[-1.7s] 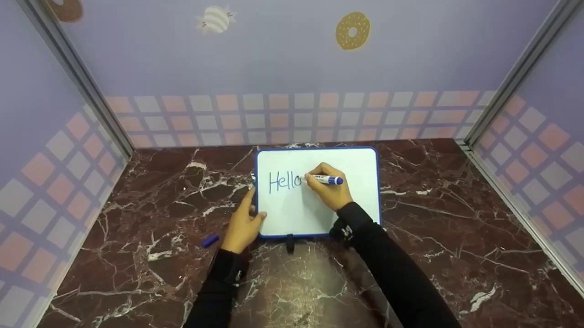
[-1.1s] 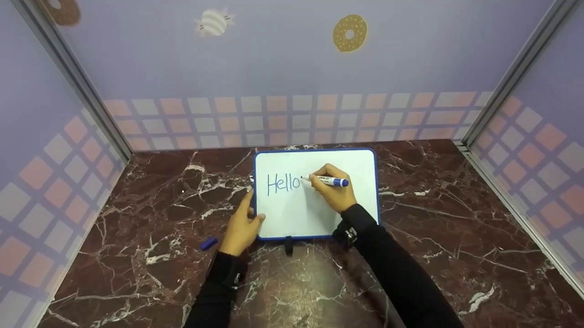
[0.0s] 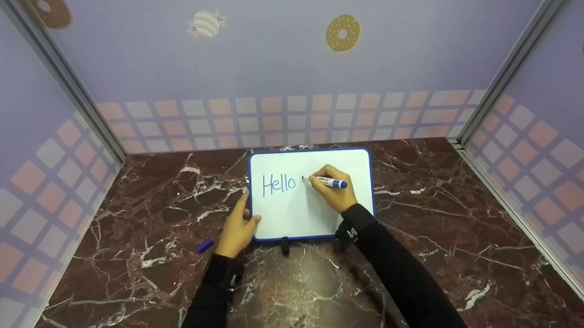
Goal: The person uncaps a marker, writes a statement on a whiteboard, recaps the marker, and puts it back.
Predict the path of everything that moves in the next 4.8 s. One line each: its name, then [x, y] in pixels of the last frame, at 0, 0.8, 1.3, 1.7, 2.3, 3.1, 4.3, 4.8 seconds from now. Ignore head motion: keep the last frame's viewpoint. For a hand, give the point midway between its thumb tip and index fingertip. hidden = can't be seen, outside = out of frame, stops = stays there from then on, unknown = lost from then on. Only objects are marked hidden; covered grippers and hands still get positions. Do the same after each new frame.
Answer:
white and blue marker: [327, 181] [329, 189] [330, 186] [330, 183] [330, 184] [333, 188] [335, 181] [342, 182]
right hand: [309, 176] [312, 184] [313, 180] [313, 178] [313, 178] [316, 182] [317, 174] [324, 176]

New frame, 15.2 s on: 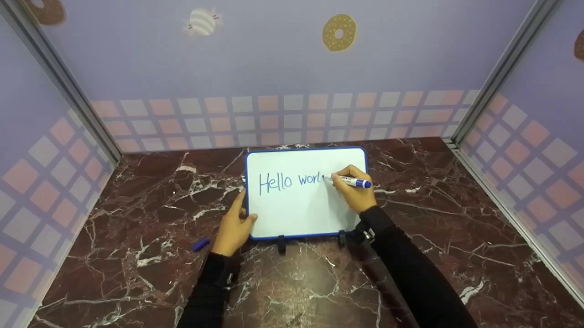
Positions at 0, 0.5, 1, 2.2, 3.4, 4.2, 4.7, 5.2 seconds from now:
white and blue marker: [349, 181] [346, 182] [349, 184] [350, 177] [351, 180] [353, 184] [356, 182] [360, 177]
right hand: [332, 174] [330, 176] [332, 178] [334, 170] [334, 174] [336, 179] [340, 176] [344, 171]

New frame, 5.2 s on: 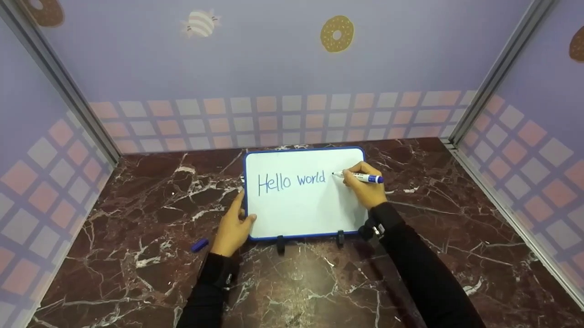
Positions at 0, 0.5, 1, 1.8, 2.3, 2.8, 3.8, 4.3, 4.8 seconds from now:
white and blue marker: [359, 177] [358, 175] [356, 176] [356, 182] [357, 184] [356, 184] [360, 188] [355, 205] [357, 212]
right hand: [342, 171] [342, 169] [341, 171] [341, 177] [341, 179] [341, 179] [343, 183] [338, 198] [339, 205]

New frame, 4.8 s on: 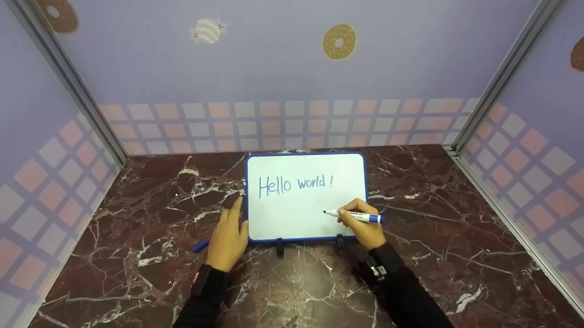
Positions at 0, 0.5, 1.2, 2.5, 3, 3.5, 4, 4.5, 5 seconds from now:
white and blue marker: [356, 216] [358, 215] [359, 217] [347, 225] [343, 230] stops
blue marker cap: [200, 246] [204, 246] [210, 245] [296, 226] [305, 230] stops
left hand: [240, 205] [210, 232] [205, 240] [297, 223] [306, 227] stops
right hand: [338, 209] [340, 208] [340, 208] [328, 219] [321, 225] [320, 227] stops

